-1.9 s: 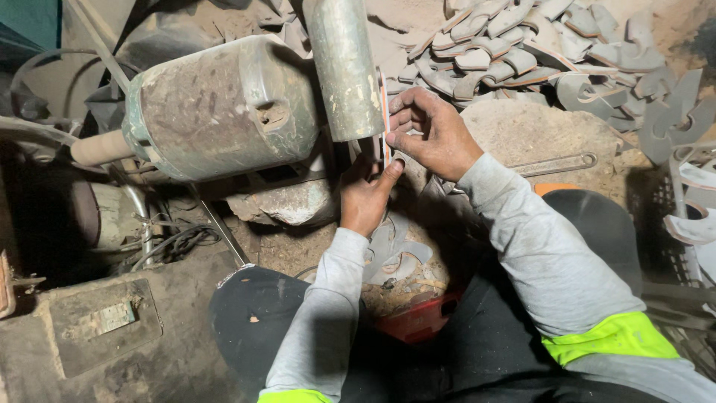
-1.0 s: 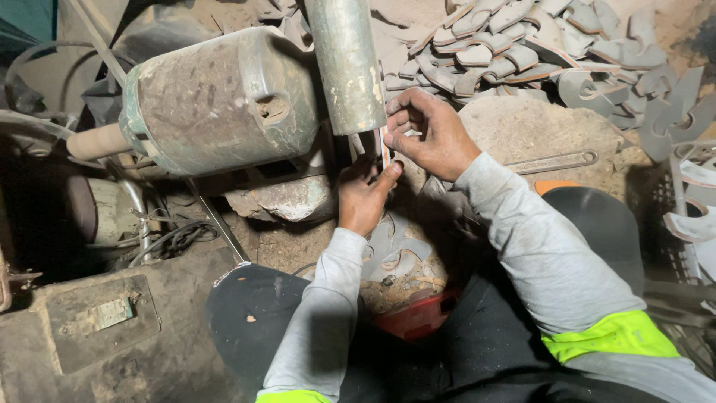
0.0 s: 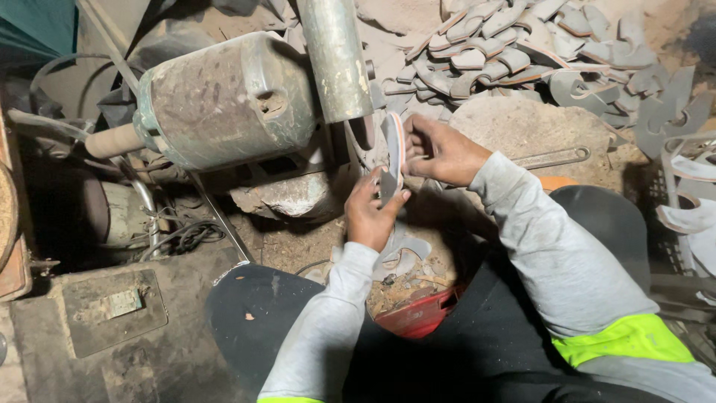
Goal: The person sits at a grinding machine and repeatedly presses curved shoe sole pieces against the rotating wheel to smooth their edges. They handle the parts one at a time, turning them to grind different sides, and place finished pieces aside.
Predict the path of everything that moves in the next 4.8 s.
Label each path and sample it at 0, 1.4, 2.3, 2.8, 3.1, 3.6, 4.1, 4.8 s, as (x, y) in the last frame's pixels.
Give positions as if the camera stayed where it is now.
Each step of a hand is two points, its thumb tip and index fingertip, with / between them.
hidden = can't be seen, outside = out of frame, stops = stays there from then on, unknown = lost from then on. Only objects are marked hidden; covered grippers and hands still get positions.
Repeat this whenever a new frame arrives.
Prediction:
curved gray sole piece with orange-striped edge: (394, 154) (391, 145) (379, 142) (379, 145) (380, 151) (403, 162) (412, 160) (400, 170)
left hand: (404, 194)/(383, 167) (406, 190)/(383, 163) (395, 164)/(388, 146) (394, 175)/(387, 152) (402, 199)/(392, 167) (385, 198)/(369, 168) (408, 194)/(383, 164) (397, 200)/(379, 174)
right hand: (401, 172)/(398, 146) (397, 155)/(394, 134) (382, 131)/(385, 105) (381, 139)/(382, 116) (391, 166)/(390, 144) (416, 178)/(395, 146) (422, 149)/(416, 119) (410, 180)/(401, 149)

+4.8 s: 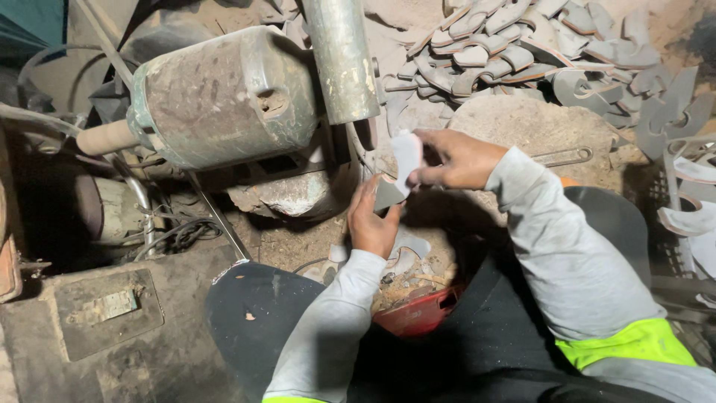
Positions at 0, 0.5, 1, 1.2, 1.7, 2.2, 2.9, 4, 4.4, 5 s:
curved gray sole piece with orange-striped edge: (402, 170) (407, 151) (393, 136) (388, 133) (392, 140) (384, 146) (389, 173) (395, 153) (389, 166) (390, 138)
left hand: (397, 200)/(380, 173) (414, 194)/(393, 162) (399, 180)/(389, 149) (394, 176)/(393, 151) (401, 182)/(392, 156) (392, 175)/(394, 157) (399, 208)/(377, 179) (403, 195)/(385, 169) (400, 202)/(401, 182) (395, 180)/(391, 151)
right hand: (413, 180)/(403, 149) (426, 134)/(439, 127) (397, 144)/(400, 123) (391, 141)/(393, 123) (395, 151)/(394, 123) (386, 138)/(391, 115) (395, 181)/(393, 162) (398, 159)/(394, 131) (393, 167)/(395, 152) (391, 139)/(395, 115)

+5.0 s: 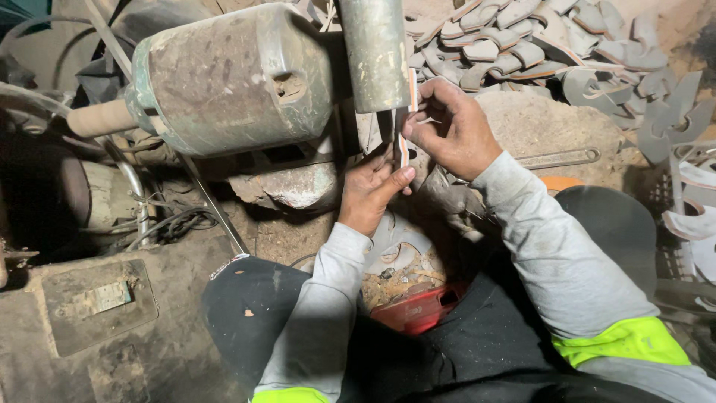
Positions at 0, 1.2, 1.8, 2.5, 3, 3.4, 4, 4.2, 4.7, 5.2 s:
curved gray sole piece with orange-striped edge: (404, 129) (386, 175) (399, 160) (389, 175) (404, 195) (431, 226) (456, 221) (454, 208) (459, 203) (467, 221)
left hand: (408, 172)/(403, 142) (389, 208)/(365, 186) (413, 197)/(405, 163) (360, 209)/(360, 171) (367, 214)/(366, 178) (394, 215)/(379, 230) (429, 232)/(409, 202) (435, 243)/(414, 203) (440, 250)/(456, 223) (451, 274)/(451, 221)
right hand: (406, 130)/(411, 104) (414, 191)/(396, 171) (401, 149)/(408, 130) (442, 178)/(428, 165) (418, 185)/(405, 166) (442, 162)/(444, 141) (438, 161)/(441, 143) stops

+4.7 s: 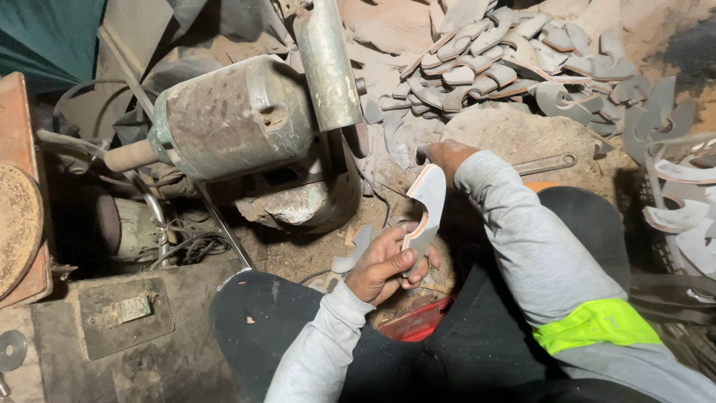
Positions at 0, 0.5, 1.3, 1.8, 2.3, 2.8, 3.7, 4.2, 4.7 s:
curved gray sole piece with orange-striped edge: (428, 210) (439, 226) (357, 237) (171, 388) hidden hidden hidden hidden hidden
curved gray sole piece: (382, 253) (382, 253) (382, 253) (382, 253) (377, 238) (389, 153) (395, 119) (416, 145) (390, 140)
left hand: (412, 251)/(431, 229) (427, 274)/(427, 228) (354, 267)/(342, 212) (208, 387)/(170, 386) outside/(222, 400) (415, 238)/(408, 214) (450, 193)/(461, 193) (444, 198)/(439, 202) (414, 189)/(388, 160)
right hand: (426, 178)/(422, 161) (421, 179)/(422, 162) (418, 187)/(418, 175) (392, 242)/(395, 236) (374, 268)/(374, 264) (401, 157)/(395, 143) (398, 133)/(387, 103) (425, 137)/(409, 136) (405, 150)/(407, 131)

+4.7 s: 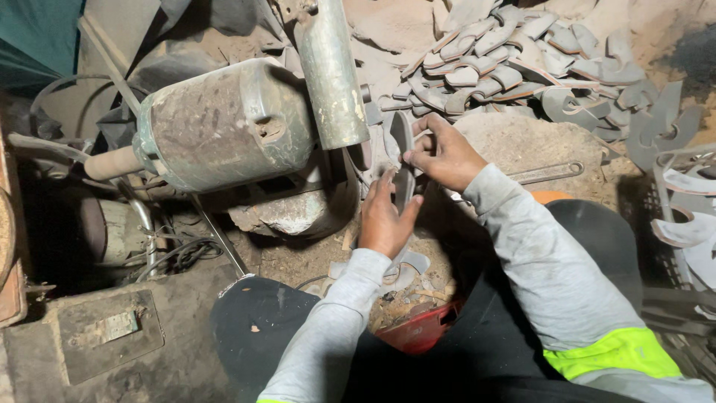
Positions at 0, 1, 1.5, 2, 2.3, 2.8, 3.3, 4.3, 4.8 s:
curved gray sole piece: (404, 160) (393, 162) (467, 107) (384, 128) (380, 137) (380, 113) (378, 141) (432, 229) (392, 158)
left hand: (418, 198)/(391, 167) (438, 202)/(441, 200) (461, 129)/(469, 108) (442, 193)/(448, 173) (419, 197)/(415, 193) (393, 171)/(396, 171) (412, 186)/(410, 193) (393, 190)/(396, 197) (407, 195)/(417, 198)
right hand: (409, 156)/(411, 136) (398, 150)/(411, 156) (394, 141)/(398, 129) (391, 136)/(404, 127) (387, 141)/(400, 131) (383, 121)/(395, 111) (385, 140)/(395, 128) (402, 185)/(416, 180) (384, 130)/(390, 133)

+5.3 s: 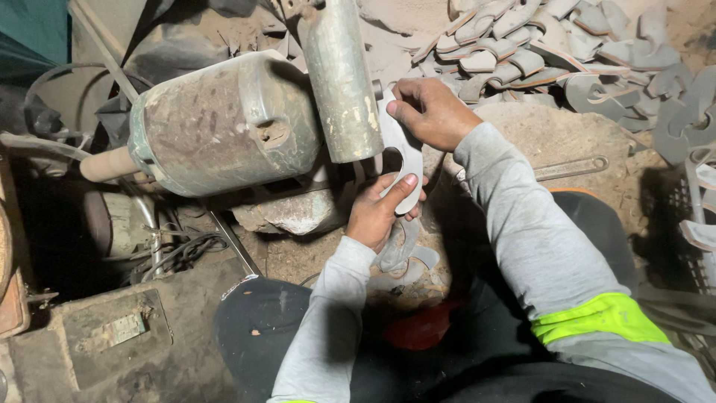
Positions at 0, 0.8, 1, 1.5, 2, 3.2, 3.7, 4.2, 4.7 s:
curved gray sole piece: (407, 154) (422, 191) (414, 167) (403, 155) (400, 149) (407, 173) (404, 162) (405, 159) (412, 190)
left hand: (411, 179)/(424, 182) (450, 212)/(457, 214) (466, 190)/(468, 199) (468, 178)/(461, 196) (449, 180)/(456, 188) (432, 193)/(440, 188) (426, 180)/(438, 168) (423, 172)/(434, 161) (434, 217)/(435, 201)
right hand: (391, 109)/(398, 110) (408, 168)/(407, 158) (413, 150)/(417, 146) (403, 138)/(411, 133) (397, 126)/(402, 124) (398, 138)/(406, 135) (392, 122)/(405, 125) (390, 113)/(405, 118) (409, 166)/(412, 155)

